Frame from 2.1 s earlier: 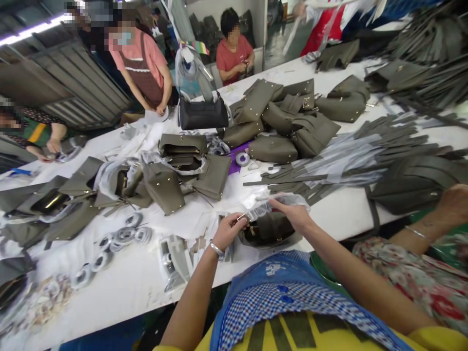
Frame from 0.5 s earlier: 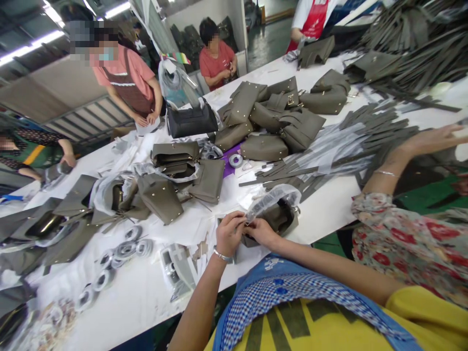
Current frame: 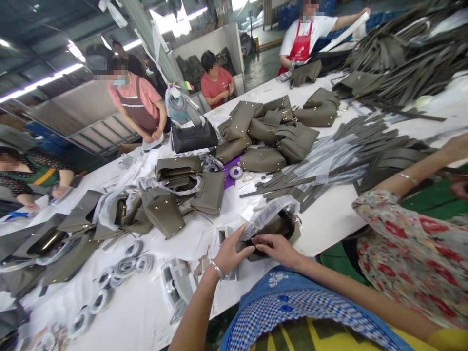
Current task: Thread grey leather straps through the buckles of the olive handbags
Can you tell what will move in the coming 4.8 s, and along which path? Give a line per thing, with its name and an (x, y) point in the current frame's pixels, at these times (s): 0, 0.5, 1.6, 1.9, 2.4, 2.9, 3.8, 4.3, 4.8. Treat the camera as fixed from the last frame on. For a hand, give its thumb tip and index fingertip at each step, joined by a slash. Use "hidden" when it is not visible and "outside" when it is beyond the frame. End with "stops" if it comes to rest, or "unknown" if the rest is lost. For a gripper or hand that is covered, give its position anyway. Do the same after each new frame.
olive handbag with plastic-wrapped handle: (273, 232) (272, 228) (256, 216) (256, 218) (259, 215) (257, 217) (251, 221) (255, 219) (259, 217)
left hand: (251, 246)/(248, 224) (263, 248)/(262, 243) (261, 242)/(258, 232) (258, 247)/(257, 237) (260, 233)/(254, 228) (262, 237)/(254, 232) (253, 244)/(248, 236) unknown
right hand: (258, 246)/(253, 240) (256, 183)/(249, 182) (266, 255)/(265, 251) (268, 250)/(265, 248) (266, 238)/(266, 236) (268, 240)/(268, 240) (276, 220)/(272, 223) unknown

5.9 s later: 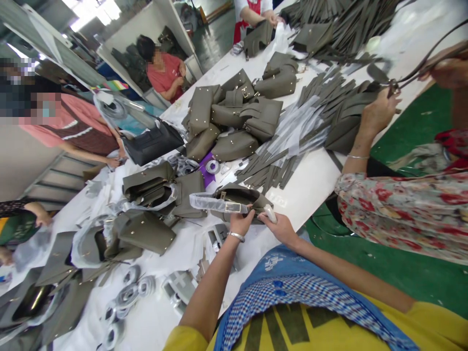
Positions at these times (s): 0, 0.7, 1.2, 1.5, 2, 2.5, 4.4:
olive handbag with plastic-wrapped handle: (241, 200) (241, 201) (242, 201) (242, 201) (242, 201) (241, 200) outside
small white hand tool: (270, 214) (270, 206) (266, 211) (277, 207) (277, 210) (271, 208) hidden
left hand: (253, 211)/(252, 205) (252, 208)/(252, 204) (254, 204)/(255, 200) (255, 204)/(255, 201) (254, 204)/(253, 203) (255, 205)/(254, 203) outside
right hand: (261, 216)/(259, 217) (259, 209)/(256, 213) (257, 217)/(254, 214) (269, 212)/(266, 205) (269, 212)/(264, 212) (264, 210)/(259, 211) unknown

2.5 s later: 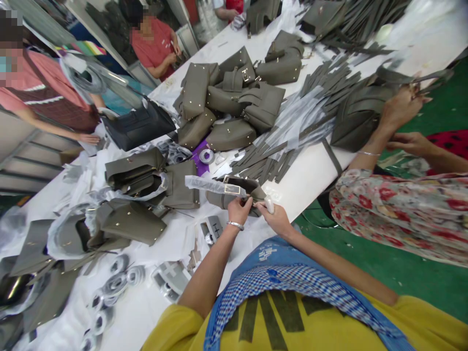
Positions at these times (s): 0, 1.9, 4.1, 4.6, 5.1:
olive handbag with plastic-wrapped handle: (235, 192) outside (74, 274) stops
olive handbag with gold buckles: (263, 106) (263, 106) (231, 174) (254, 216) (268, 220)
small white hand tool: (268, 204) hidden (241, 214) hidden hidden
left hand: (251, 198)/(249, 197) outside (190, 198)/(202, 187) (226, 227)/(230, 226) (215, 256)/(206, 238)

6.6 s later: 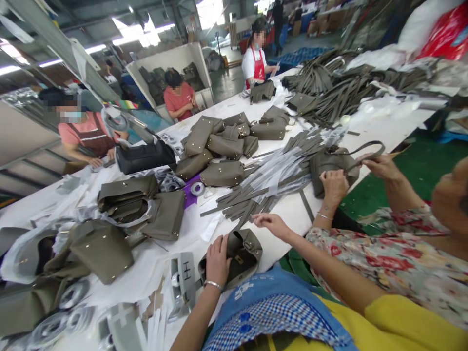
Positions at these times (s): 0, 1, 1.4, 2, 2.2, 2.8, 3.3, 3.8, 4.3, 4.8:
grey leather strap: hidden hidden (259, 189) (228, 219) (221, 227) (228, 236) (234, 233) (236, 235) (236, 237) (236, 243)
left hand: (228, 257)/(228, 234) (224, 262)/(224, 248) (224, 252)/(223, 241) (210, 230)/(211, 227) (189, 246)/(189, 244) (206, 240)/(207, 240) (234, 235)/(231, 244) (220, 246)/(228, 237) (214, 253)/(223, 242) (242, 242)/(247, 238)

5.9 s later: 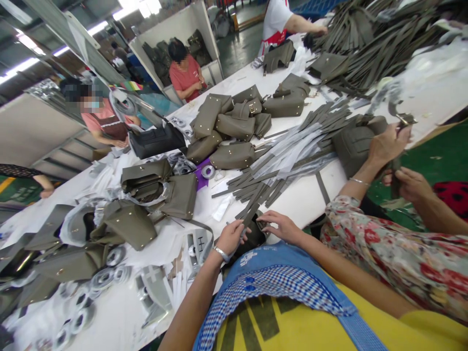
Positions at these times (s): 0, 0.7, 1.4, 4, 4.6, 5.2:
olive handbag with gold buckles: (249, 237) (240, 241) (239, 239) (242, 228) (251, 225) (251, 225)
left hand: (245, 223)/(249, 230) (238, 222)/(236, 233) (246, 219)/(241, 225) (256, 226)/(250, 218) (251, 226)/(246, 221) (250, 227)/(245, 222)
right hand: (265, 230)/(257, 221) (250, 222)/(248, 213) (251, 224)/(248, 217) unknown

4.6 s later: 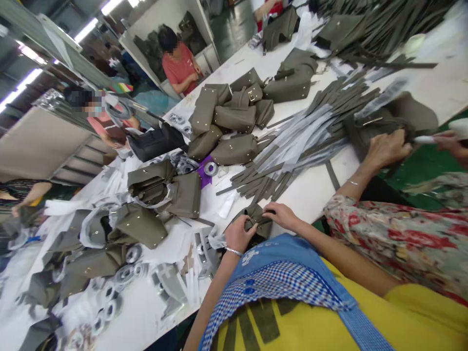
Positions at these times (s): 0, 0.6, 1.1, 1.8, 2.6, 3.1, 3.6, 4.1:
olive handbag with gold buckles: (256, 223) (256, 224) (255, 226) (252, 232) (241, 241) (223, 237) (220, 242) (239, 245)
grey leather strap: (252, 220) (253, 220) (251, 220) (249, 218) (240, 221) (222, 205) (217, 208) (252, 218)
small white hand tool: hidden hidden hidden hidden hidden (247, 227) (262, 231) (286, 236)
left hand: (255, 225)/(250, 220) (254, 227)/(249, 221) (256, 226)/(250, 220) (252, 223)/(249, 226) (244, 228)/(238, 229) (219, 211)/(218, 213) (213, 217)/(212, 217) (245, 227)/(243, 225)
right hand: (264, 214)/(263, 214) (261, 218)/(260, 219) (258, 218)/(255, 220) (256, 219)/(255, 218) (246, 223)/(248, 222) (261, 217)/(258, 215) (246, 227)/(244, 228) (276, 243)/(280, 229)

